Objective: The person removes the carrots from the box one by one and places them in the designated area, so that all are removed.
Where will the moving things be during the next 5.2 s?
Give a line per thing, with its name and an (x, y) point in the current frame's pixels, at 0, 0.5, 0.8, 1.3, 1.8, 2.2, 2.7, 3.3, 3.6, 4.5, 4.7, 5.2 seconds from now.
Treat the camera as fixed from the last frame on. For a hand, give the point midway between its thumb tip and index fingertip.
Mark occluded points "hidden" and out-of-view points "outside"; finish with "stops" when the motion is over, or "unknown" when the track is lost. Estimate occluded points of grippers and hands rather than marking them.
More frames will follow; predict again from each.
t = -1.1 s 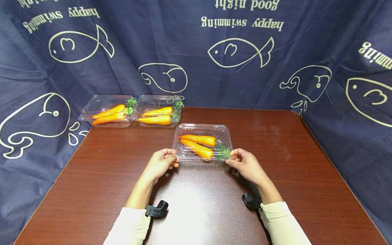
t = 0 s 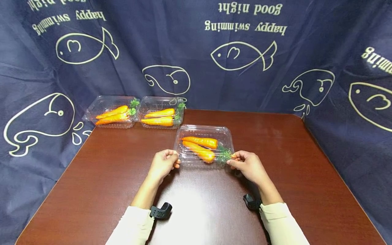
left hand: (181, 156) (181, 157) (182, 157) (181, 156) (181, 156) (181, 157) (183, 159) (183, 157) (184, 157) (187, 155) (188, 155) (189, 149)
right hand: (233, 163) (233, 163) (233, 163) (234, 163) (234, 163) (234, 166) (238, 159) (241, 127) (239, 126) (233, 126) stops

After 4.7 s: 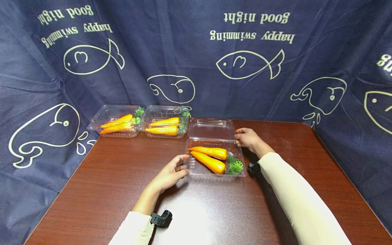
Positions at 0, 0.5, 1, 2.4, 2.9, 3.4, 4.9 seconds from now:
right hand: (239, 134) (240, 132) (231, 125) (213, 148) (213, 150) (213, 153) (212, 153)

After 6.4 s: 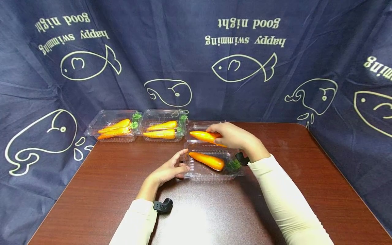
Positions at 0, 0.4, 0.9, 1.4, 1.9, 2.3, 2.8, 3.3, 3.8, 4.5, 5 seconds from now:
orange carrot with green top: (209, 138) (215, 136) (221, 139) (229, 140) (243, 141) (250, 142) (259, 143) (261, 140) (260, 136) stops
right hand: (213, 138) (220, 136) (226, 139) (233, 140) (247, 141) (255, 142) (264, 143) (266, 140) (265, 136) (263, 135) (262, 133)

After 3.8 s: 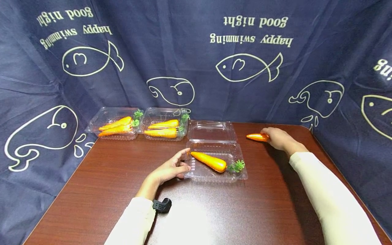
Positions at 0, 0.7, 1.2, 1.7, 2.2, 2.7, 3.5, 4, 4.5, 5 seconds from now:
right hand: (268, 137) (266, 136) (265, 134) (262, 128) (244, 125) (226, 133) (211, 154) (210, 159) stops

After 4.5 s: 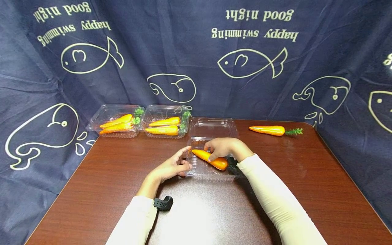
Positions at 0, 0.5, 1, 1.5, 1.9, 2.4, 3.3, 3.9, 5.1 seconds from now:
orange carrot with green top: (212, 159) (212, 159) (213, 155) (215, 149) (221, 142) (234, 137) (256, 143) (265, 144) (273, 144)
right hand: (211, 158) (212, 157) (212, 154) (214, 148) (221, 141) (233, 136) (256, 141) (264, 143) (274, 145)

